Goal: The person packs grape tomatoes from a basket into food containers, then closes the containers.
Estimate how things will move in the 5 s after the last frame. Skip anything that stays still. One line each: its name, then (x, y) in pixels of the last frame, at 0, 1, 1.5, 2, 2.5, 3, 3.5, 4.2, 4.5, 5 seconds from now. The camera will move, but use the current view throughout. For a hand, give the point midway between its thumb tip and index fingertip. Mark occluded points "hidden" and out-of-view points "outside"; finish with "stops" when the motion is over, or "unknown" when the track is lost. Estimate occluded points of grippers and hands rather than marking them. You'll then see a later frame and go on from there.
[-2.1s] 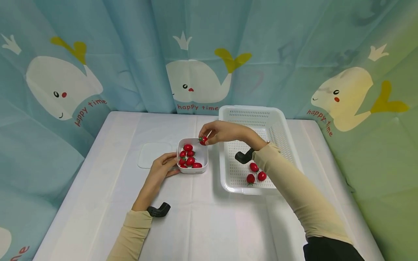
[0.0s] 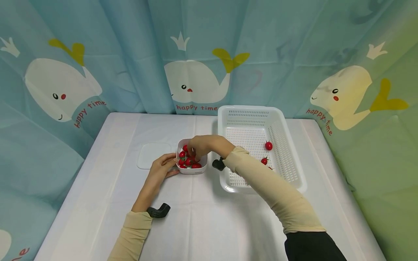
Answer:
red grape tomato: (253, 167) (253, 167) (253, 167) (253, 167) (253, 167) (253, 167) (253, 167) (253, 166) (252, 166) (246, 156)
right hand: (193, 160) (192, 157) (197, 156) (214, 152) (235, 153) (248, 159) (252, 162) (253, 169) (252, 169) (246, 159)

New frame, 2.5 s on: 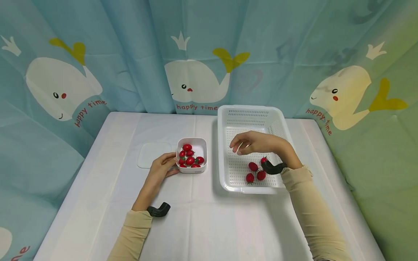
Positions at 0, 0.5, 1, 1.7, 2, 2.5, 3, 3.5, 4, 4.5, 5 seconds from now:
red grape tomato: (253, 167) (253, 167) (253, 167) (252, 166) (252, 165) (246, 155) (239, 144) (229, 139) (215, 135) (197, 139) (185, 152)
right hand: (235, 152) (248, 158) (252, 161) (252, 168) (252, 169) (245, 158) (238, 146) (229, 138) (217, 135) (198, 138) (187, 150)

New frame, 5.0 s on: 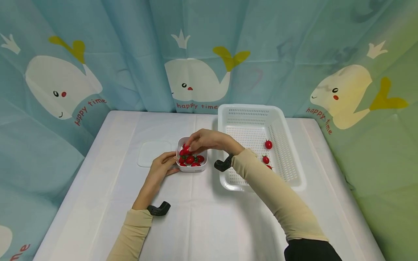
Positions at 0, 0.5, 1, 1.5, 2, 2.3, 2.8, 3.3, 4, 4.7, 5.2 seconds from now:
red grape tomato: (185, 151) (184, 156) (184, 158) stops
right hand: (188, 149) (184, 159) (184, 162) (184, 159) (189, 157) (193, 154) (211, 148) (235, 152) (246, 173) (251, 182) (250, 177)

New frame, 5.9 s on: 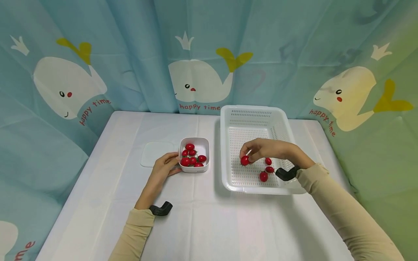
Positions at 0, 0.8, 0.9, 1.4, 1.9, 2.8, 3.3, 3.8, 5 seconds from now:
red grape tomato: (245, 160) (226, 144) (222, 143) (205, 141) (191, 148) (186, 153) stops
right hand: (245, 161) (227, 145) (222, 143) (204, 140) (191, 146) (187, 153) (189, 152) (192, 150) (234, 140)

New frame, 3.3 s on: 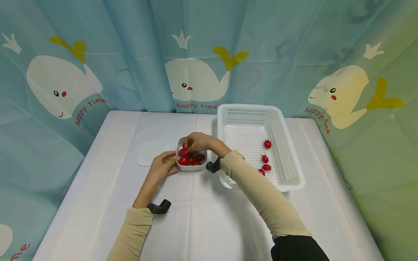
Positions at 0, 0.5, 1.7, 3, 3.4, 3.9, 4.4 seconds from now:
red grape tomato: (267, 144) (267, 144) hidden (265, 145) (260, 146) (257, 146) (254, 144)
right hand: (186, 151) (190, 149) (231, 138) (263, 138) (261, 144) (258, 147) (254, 145)

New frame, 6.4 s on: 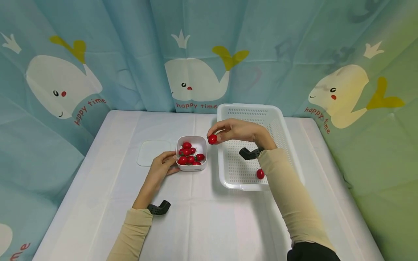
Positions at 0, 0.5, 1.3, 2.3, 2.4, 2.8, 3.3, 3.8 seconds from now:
red grape tomato: (212, 138) (195, 137) (186, 144) stops
right hand: (213, 139) (196, 137) (187, 143) (187, 142) (187, 142) (190, 143) (201, 145) (220, 147)

